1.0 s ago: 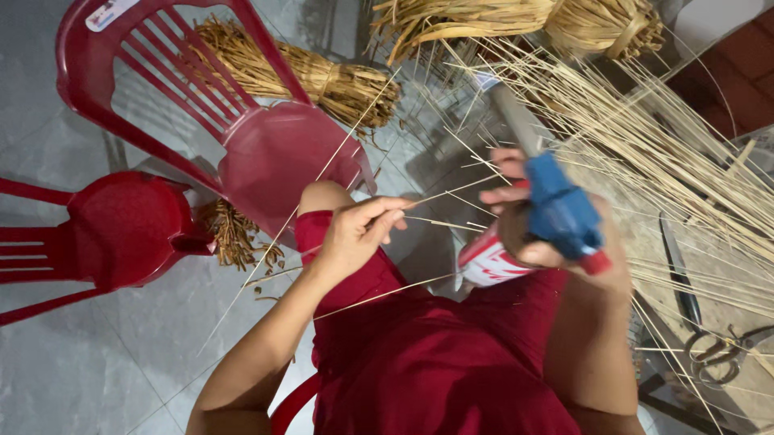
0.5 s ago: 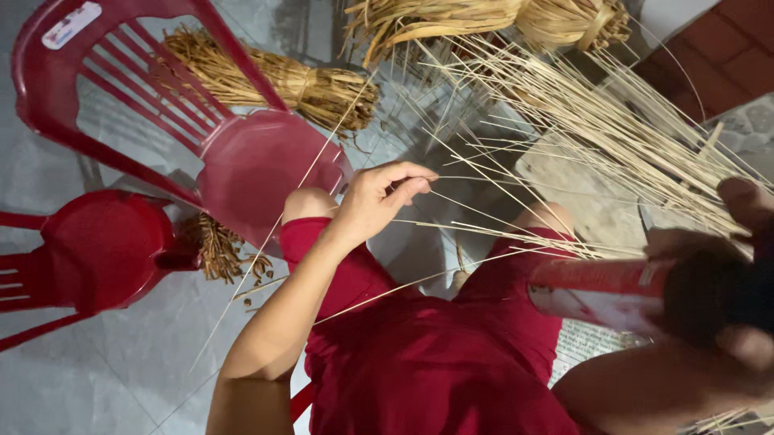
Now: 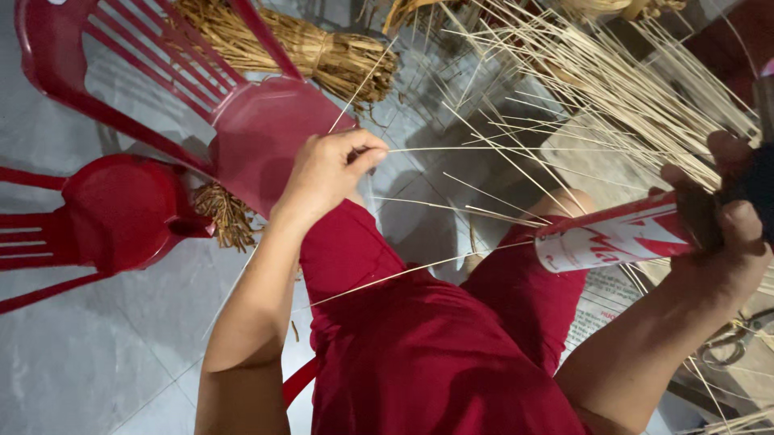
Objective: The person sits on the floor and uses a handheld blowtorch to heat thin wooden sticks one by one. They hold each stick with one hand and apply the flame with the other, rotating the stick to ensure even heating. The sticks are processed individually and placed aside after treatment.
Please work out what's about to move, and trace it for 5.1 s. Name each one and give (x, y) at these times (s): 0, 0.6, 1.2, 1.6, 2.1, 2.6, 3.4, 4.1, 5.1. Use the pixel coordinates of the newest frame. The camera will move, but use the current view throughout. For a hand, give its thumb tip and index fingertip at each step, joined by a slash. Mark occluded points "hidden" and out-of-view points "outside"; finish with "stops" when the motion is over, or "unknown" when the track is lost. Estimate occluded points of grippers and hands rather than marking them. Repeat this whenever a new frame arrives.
blue blowtorch on red and white gas canister: (689, 220) (573, 223) (482, 228) (486, 225) (517, 212) (517, 212) (541, 216) (565, 185) (534, 235)
thin pale wooden stick: (478, 149) (469, 98) (471, 92) (476, 93) (475, 96) (466, 100) (462, 101) (451, 154) (536, 110)
left hand: (381, 155)/(380, 149) (376, 124)/(385, 110) (386, 124)/(372, 116) (387, 125)/(373, 118) (384, 125)/(370, 121) (377, 125)/(363, 123) (365, 127)/(352, 126) (347, 172)/(340, 160) (440, 144)/(446, 141)
right hand: (729, 209)/(742, 158) (578, 238)/(578, 144) (468, 260)/(450, 190) (471, 257)/(456, 186) (508, 230)/(500, 171) (509, 228)/(500, 167) (533, 228)/(526, 168) (569, 191)/(562, 125) (524, 269)/(501, 195)

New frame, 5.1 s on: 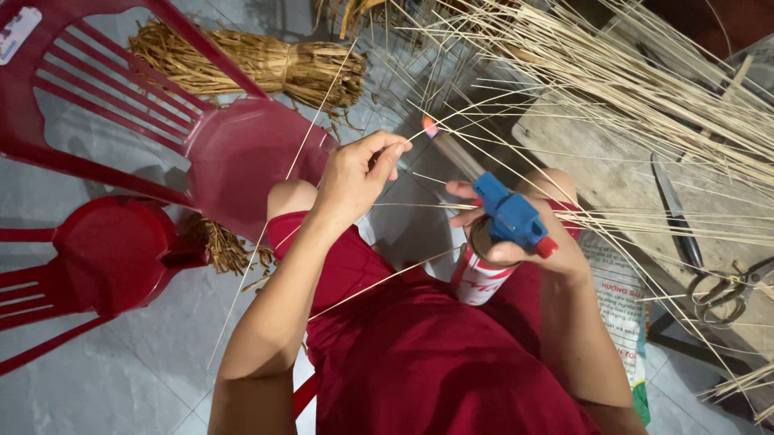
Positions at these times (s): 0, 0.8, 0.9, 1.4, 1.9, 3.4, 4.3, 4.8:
blue blowtorch on red and white gas canister: (501, 226) (546, 214) (550, 213) (565, 197) (528, 178) (567, 216) (547, 178) (517, 186)
thin pale wooden stick: (486, 101) (468, 109) (469, 107) (451, 122) (453, 152) (483, 117) (449, 161) (433, 171)
left hand: (399, 149)/(405, 144) (379, 157)/(386, 150) (376, 158)/(382, 151) (357, 173)/(364, 169) (381, 196)/(388, 175) (392, 160)/(398, 154) (350, 200)/(359, 197) (339, 205)/(346, 204)
right hand: (494, 262)/(466, 190) (546, 226)/(528, 166) (552, 225)/(543, 162) (573, 206)/(558, 135) (531, 192)/(523, 113) (565, 230)/(556, 162) (551, 193)/(533, 122) (515, 200)/(500, 128)

